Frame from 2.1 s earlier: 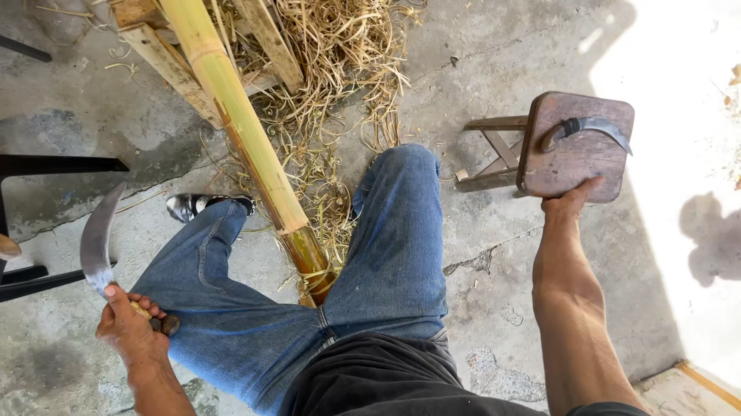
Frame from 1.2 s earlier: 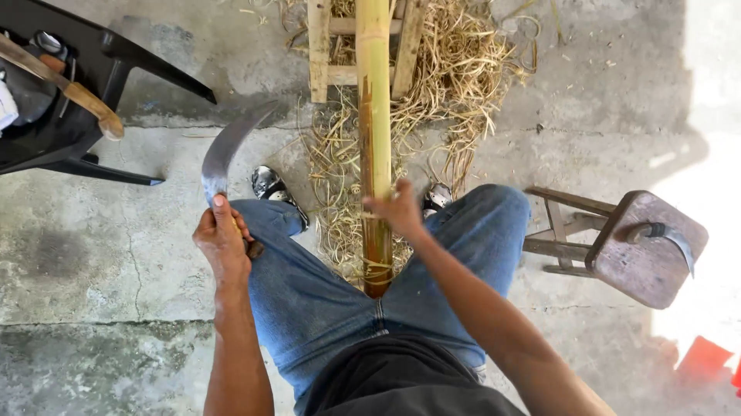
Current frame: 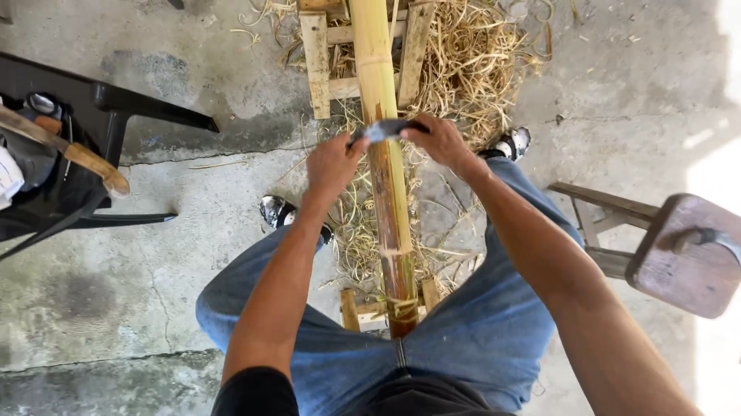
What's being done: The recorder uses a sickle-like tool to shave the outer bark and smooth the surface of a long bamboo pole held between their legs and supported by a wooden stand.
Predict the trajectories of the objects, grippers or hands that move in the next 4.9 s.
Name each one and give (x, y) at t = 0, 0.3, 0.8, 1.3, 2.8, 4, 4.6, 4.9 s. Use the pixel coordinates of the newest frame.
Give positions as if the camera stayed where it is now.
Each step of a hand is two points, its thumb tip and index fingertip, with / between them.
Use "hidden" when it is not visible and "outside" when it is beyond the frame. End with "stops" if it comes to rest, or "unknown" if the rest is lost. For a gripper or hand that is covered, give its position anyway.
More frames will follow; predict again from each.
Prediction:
large curved sickle with wooden handle: (382, 129) (378, 60) (389, 145) (382, 162) (366, 53) (372, 68) (383, 258) (373, 136)
left hand: (367, 141)/(351, 158) (365, 74)/(346, 88) (375, 156)/(352, 166) (367, 170)/(352, 186) (347, 67)/(338, 77) (358, 81)/(342, 97) (365, 260)/(350, 274) (356, 146)/(347, 161)
right hand: (403, 133)/(408, 128) (397, 68)/(407, 69) (403, 152)/(419, 156) (404, 167)/(416, 173) (388, 59)/(402, 60) (396, 72)/(411, 78) (416, 252)/(429, 261) (402, 135)/(414, 146)

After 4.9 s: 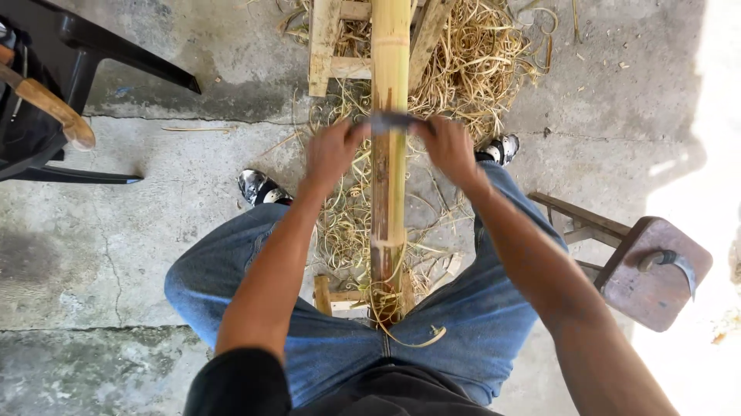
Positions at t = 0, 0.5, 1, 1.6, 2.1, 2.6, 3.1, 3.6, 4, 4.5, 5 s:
large curved sickle with wooden handle: (386, 120) (387, 110) (375, 241) (384, 89) (373, 250) (388, 45) (378, 231) (390, 58) (386, 148) (375, 240) (380, 203)
left hand: (368, 128)/(354, 142) (371, 120)/(350, 129) (358, 239)/(342, 247) (363, 100)/(349, 114) (358, 257)/(346, 262) (369, 61)/(356, 76) (361, 239)/(347, 247) (371, 71)/(357, 87) (368, 157)/(356, 165) (354, 248)/(339, 252) (357, 209)/(339, 213)
right hand: (417, 123)/(425, 137) (416, 117)/(430, 128) (404, 255)/(404, 260) (411, 93)/(425, 101) (402, 260)/(413, 263) (421, 53)/(433, 60) (409, 242)/(421, 252) (418, 66)/(433, 76) (415, 154)/(430, 163) (401, 254)/(408, 250) (412, 218)/(422, 212)

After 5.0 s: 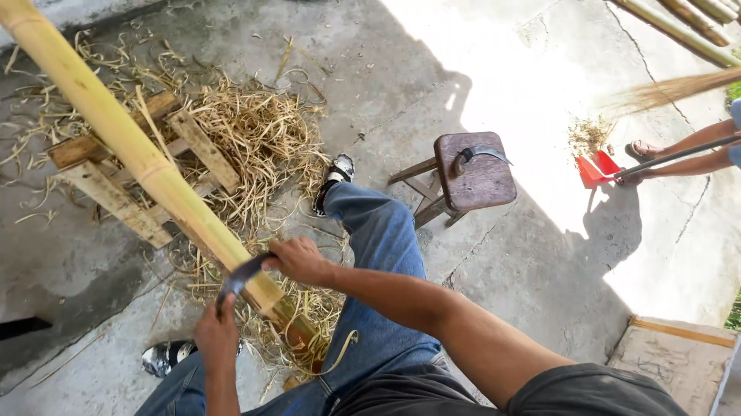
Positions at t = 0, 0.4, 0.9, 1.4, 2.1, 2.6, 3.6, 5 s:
large curved sickle with wooden handle: (240, 277) (240, 293) (281, 327) (130, 344) (174, 325) (167, 163) (280, 304) (271, 308)
long bamboo pole: (160, 179) (160, 179) (160, 179) (164, 171) (168, 201) stops
left hand: (231, 297)/(226, 312) (228, 315)/(224, 338) (269, 343)/(262, 352) (145, 370)/(169, 374) (187, 347)/(208, 357) (154, 180)/(154, 201) (269, 321)/(261, 348) (261, 324)/(253, 344)
right hand: (262, 267)/(273, 256) (261, 285)/(273, 279) (307, 314)/(318, 307) (247, 313)/(273, 280) (266, 276)/(273, 260) (188, 153)/(206, 150) (300, 285)/(314, 281) (295, 290)/(312, 284)

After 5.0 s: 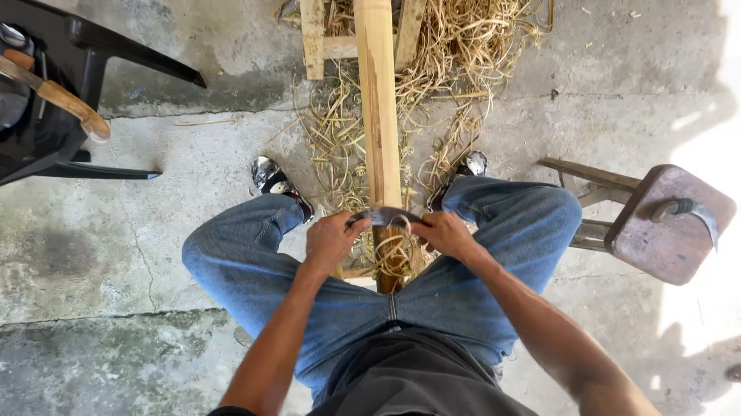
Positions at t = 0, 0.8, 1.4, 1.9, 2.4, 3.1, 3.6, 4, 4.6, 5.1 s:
large curved sickle with wooden handle: (382, 215) (380, 96) (376, 188) (374, 44) (383, 214) (374, 47) (386, 221) (258, 176) (279, 181) (269, 192)
long bamboo pole: (376, 55) (376, 55) (376, 55) (376, 55) (376, 55) (376, 55) (376, 55) (375, 55) (415, 71) (373, 95)
left hand: (369, 223)/(349, 230) (363, 109)/(345, 125) (358, 194)/(349, 198) (355, 57)/(345, 69) (364, 217)/(348, 229) (355, 58)/(346, 70) (364, 229)/(352, 232) (315, 196)/(315, 208) (301, 202)/(306, 210) (273, 219)/(286, 234)
right hand: (411, 216)/(425, 220) (410, 98)/(420, 110) (408, 198)/(416, 205) (405, 45)/(418, 52) (416, 216)/(428, 223) (405, 43)/(418, 51) (409, 231)/(425, 232) (375, 207)/(387, 202) (365, 232)/(389, 206) (407, 218)/(406, 212)

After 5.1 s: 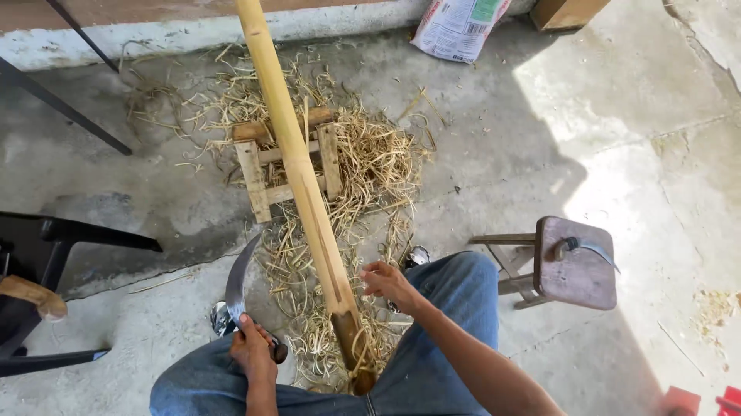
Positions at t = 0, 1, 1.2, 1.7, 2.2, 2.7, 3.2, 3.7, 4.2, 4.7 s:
large curved sickle with wooden handle: (235, 289) (241, 269) (241, 270) (320, 194) (311, 166) (343, 267) (298, 151) (311, 192) (334, 267) (295, 152)
left hand: (243, 313)/(258, 326) (249, 294)/(266, 307) (253, 293)/(269, 308) (306, 207)/(296, 222) (298, 174)/(284, 184) (330, 280)/(318, 297) (286, 161)/(278, 177) (299, 202)/(286, 218) (316, 275)/(308, 292) (283, 163)/(274, 174)
right hand: (363, 273)/(364, 272) (360, 280)/(363, 284) (405, 219)/(398, 228) (338, 193)/(345, 192) (328, 169)/(341, 167) (365, 268)/(378, 267) (319, 147)/(327, 150) (332, 190)/(345, 193) (357, 265)/(371, 269) (314, 149)/(325, 151)

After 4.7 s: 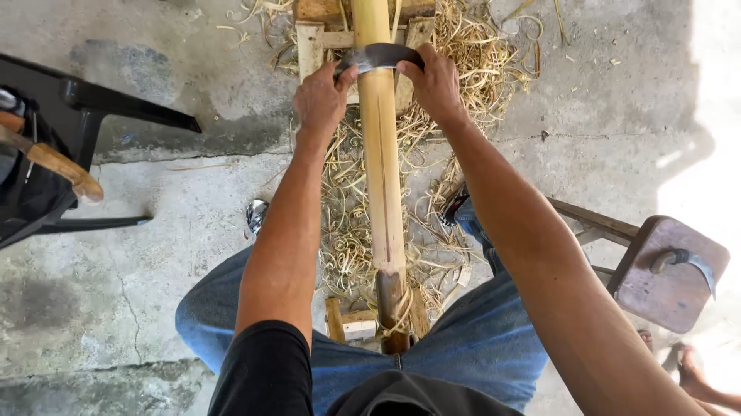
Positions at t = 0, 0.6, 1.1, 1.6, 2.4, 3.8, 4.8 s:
large curved sickle with wooden handle: (374, 55) (383, 213) (368, 82) (370, 84) (372, 82) (374, 182) (382, 238)
left hand: (357, 68)/(340, 77) (365, 226)/(350, 232) (346, 92)/(337, 100) (351, 101)/(339, 110) (353, 93)/(340, 107) (358, 194)/(341, 202) (367, 249)/(351, 259)
right hand: (399, 59)/(410, 63) (414, 210)/(420, 217) (400, 79)/(406, 86) (399, 83)/(412, 90) (406, 81)/(411, 85) (400, 187)/(419, 187) (409, 220)/(420, 223)

